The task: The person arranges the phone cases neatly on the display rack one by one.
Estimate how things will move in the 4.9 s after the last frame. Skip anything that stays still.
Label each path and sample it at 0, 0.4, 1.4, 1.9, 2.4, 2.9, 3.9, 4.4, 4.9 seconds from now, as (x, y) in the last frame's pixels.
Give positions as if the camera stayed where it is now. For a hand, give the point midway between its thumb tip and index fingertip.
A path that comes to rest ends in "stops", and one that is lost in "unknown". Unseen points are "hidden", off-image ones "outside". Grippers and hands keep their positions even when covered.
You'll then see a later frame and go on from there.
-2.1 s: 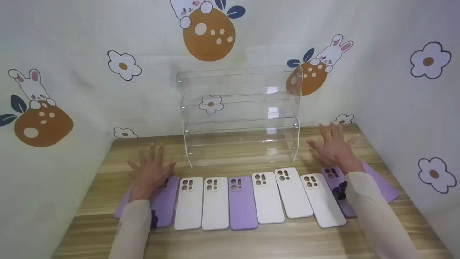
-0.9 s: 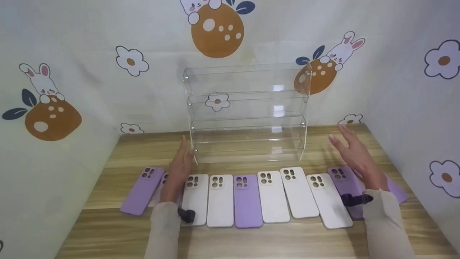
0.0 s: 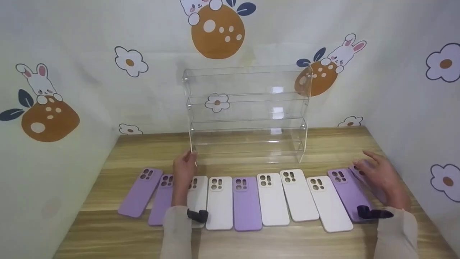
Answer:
purple phone case: (375, 183) (373, 182) (375, 169) (356, 157) (340, 153) (329, 133) (302, 87) (294, 69) (292, 80)
right hand: (356, 158) (359, 167) (366, 151) (349, 139) (334, 133) (327, 114) (303, 65) (296, 49) (292, 61)

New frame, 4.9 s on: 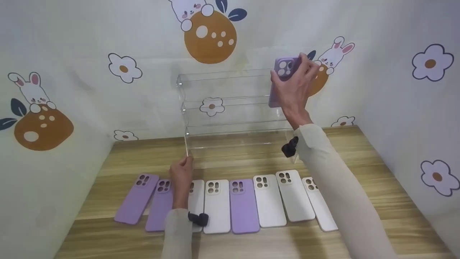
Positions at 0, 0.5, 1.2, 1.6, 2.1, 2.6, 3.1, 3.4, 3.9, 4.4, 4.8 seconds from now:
purple phone case: (285, 83) (282, 96) stops
purple phone case: (345, 194) (345, 194) (345, 194) (345, 194) (345, 194) (345, 194) (345, 194) (348, 194) (348, 194) (346, 189) (335, 164)
right hand: (284, 64) (280, 79) (286, 86) (293, 106) (312, 134) (324, 159) (328, 170) (329, 173) (330, 178) (328, 169) (321, 145)

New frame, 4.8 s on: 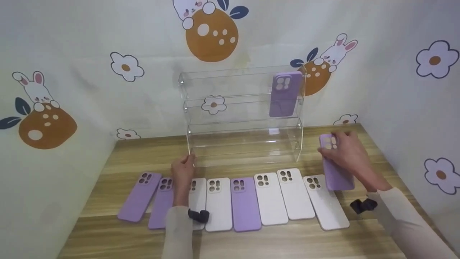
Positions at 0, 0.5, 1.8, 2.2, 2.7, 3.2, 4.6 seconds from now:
purple phone case: (337, 162) (312, 140) (255, 84) (254, 74) (253, 84) (255, 96) (255, 96)
right hand: (323, 143) (301, 120) (245, 64) (245, 54) (244, 66) (245, 80) (281, 131)

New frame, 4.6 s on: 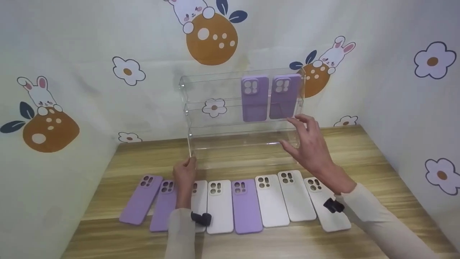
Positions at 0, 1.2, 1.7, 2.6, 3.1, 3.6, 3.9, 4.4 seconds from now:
white phone case: (327, 204) (327, 204) (328, 203) (329, 194) (317, 173) (293, 151) (276, 146) (248, 131)
right hand: (281, 132) (305, 181) (307, 186) (308, 178) (302, 155) (281, 134) (263, 129) (236, 114)

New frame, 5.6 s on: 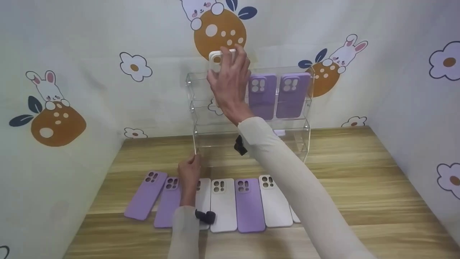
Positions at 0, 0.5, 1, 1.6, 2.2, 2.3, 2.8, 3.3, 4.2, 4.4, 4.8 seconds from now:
white phone case: (225, 79) (230, 87) (231, 98) stops
right hand: (214, 61) (218, 72) (221, 85) (226, 92) (248, 118) (252, 123) (271, 147) (283, 168) (288, 181) stops

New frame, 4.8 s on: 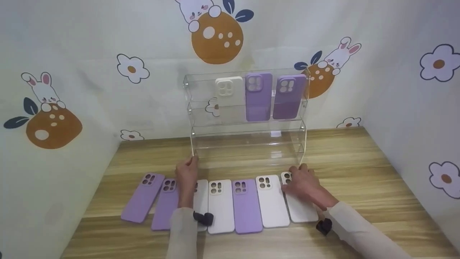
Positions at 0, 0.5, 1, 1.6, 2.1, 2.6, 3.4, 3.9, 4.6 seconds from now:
white phone case: (300, 196) (303, 194) (294, 182) (267, 156) (244, 140) (220, 115) (196, 80) (196, 88) (200, 103)
right hand: (285, 183) (287, 182) (280, 166) (255, 141) (232, 123) (209, 99) (185, 64) (187, 73) (188, 93)

